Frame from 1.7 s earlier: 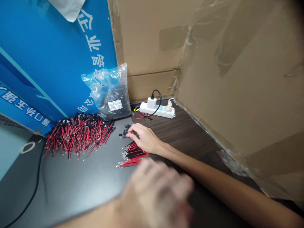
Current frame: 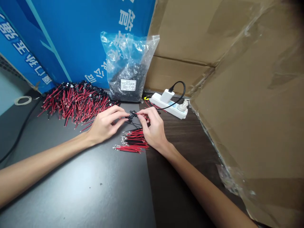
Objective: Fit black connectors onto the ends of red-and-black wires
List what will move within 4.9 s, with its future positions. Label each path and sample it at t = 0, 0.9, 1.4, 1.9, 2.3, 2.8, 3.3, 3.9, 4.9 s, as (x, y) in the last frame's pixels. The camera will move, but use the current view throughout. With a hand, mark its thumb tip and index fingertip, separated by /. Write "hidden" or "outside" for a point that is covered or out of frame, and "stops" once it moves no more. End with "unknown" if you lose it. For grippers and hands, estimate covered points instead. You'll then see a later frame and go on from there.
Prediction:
red-and-black wire pair: (138, 116) (135, 117) (136, 117) (137, 118) (136, 120) (137, 121) (137, 121) (131, 114) hidden
small black connector: (129, 117) (130, 116) (133, 115) (132, 117) (132, 117) (132, 119) (132, 121) (127, 108) hidden
left hand: (126, 119)/(129, 116) (129, 118)/(131, 115) (135, 118)/(133, 115) (135, 121)/(132, 117) (135, 120)/(133, 116) (133, 120)/(133, 119) (132, 121)/(132, 121) (128, 111)/(127, 108) (119, 110)/(122, 104)
right hand: (141, 115)/(136, 116) (138, 117)/(134, 119) (139, 116)/(136, 118) (136, 117)/(135, 119) (137, 116)/(136, 119) (136, 119)/(135, 122) (135, 120)/(134, 124) (134, 117)/(133, 118) (133, 133)/(128, 131)

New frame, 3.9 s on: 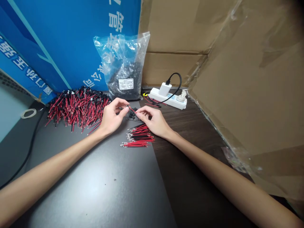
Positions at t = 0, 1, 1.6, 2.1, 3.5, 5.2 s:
red-and-black wire pair: (133, 111) hidden (140, 125) (140, 123) (136, 120) (142, 111)
left hand: (130, 109)/(129, 106) (121, 109)/(123, 103) (132, 117)/(132, 116) (130, 117)/(133, 118) (123, 111)/(129, 111) (157, 199)/(169, 202)
right hand: (136, 114)/(135, 115) (138, 129)/(133, 128) (138, 128)/(133, 125) (138, 126)/(133, 122) (137, 118)/(133, 119) (139, 109)/(138, 111)

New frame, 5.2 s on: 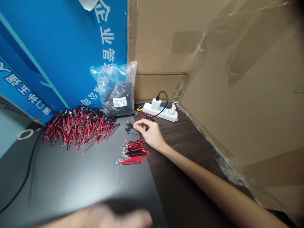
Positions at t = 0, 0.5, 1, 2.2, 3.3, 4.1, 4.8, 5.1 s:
red-and-black wire pair: (137, 127) (136, 129) (135, 129) (133, 131) (134, 133) stops
small black connector: hidden (124, 125) (126, 126) (127, 129) (129, 131) (129, 132) stops
left hand: (150, 225)/outside (122, 126)/(123, 123) (123, 127)/(127, 125) (127, 131)/(128, 128) (129, 133)/(129, 129) (129, 134)/(129, 131) (128, 135)/(129, 135) (128, 135)/(129, 135)
right hand: (134, 126)/(133, 127) (133, 127)/(132, 129) (134, 128)/(133, 130) (133, 130)/(131, 132) (133, 132)/(132, 134) (133, 133)/(132, 136) stops

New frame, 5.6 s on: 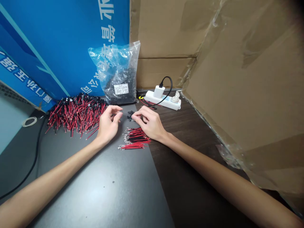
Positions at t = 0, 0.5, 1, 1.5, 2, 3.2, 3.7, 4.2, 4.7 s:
red-and-black wire pair: (136, 118) (137, 118) (139, 117) (138, 117) (139, 109) (136, 117) stops
small black connector: (122, 111) (119, 111) (121, 110) (123, 111) (123, 112) (130, 117) stops
left hand: (122, 113)/(122, 110) (118, 111)/(118, 107) (122, 112)/(121, 109) (123, 113)/(123, 110) (123, 113)/(123, 110) (131, 119)/(130, 117) stops
right hand: (133, 116)/(133, 119) (143, 119)/(140, 106) (144, 116)/(141, 108) (142, 116)/(139, 112) (145, 109)/(139, 109) (133, 118)/(137, 116) stops

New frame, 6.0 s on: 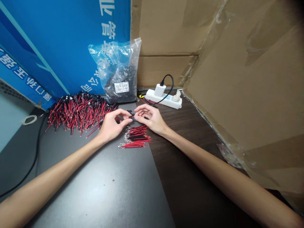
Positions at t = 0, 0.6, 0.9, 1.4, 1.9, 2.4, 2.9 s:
right hand: (134, 118)/(135, 112) (132, 120)/(134, 114) (132, 121)/(134, 116) (131, 122)/(136, 118) (131, 122)/(137, 120) (132, 121)/(135, 114) (133, 120)/(134, 114)

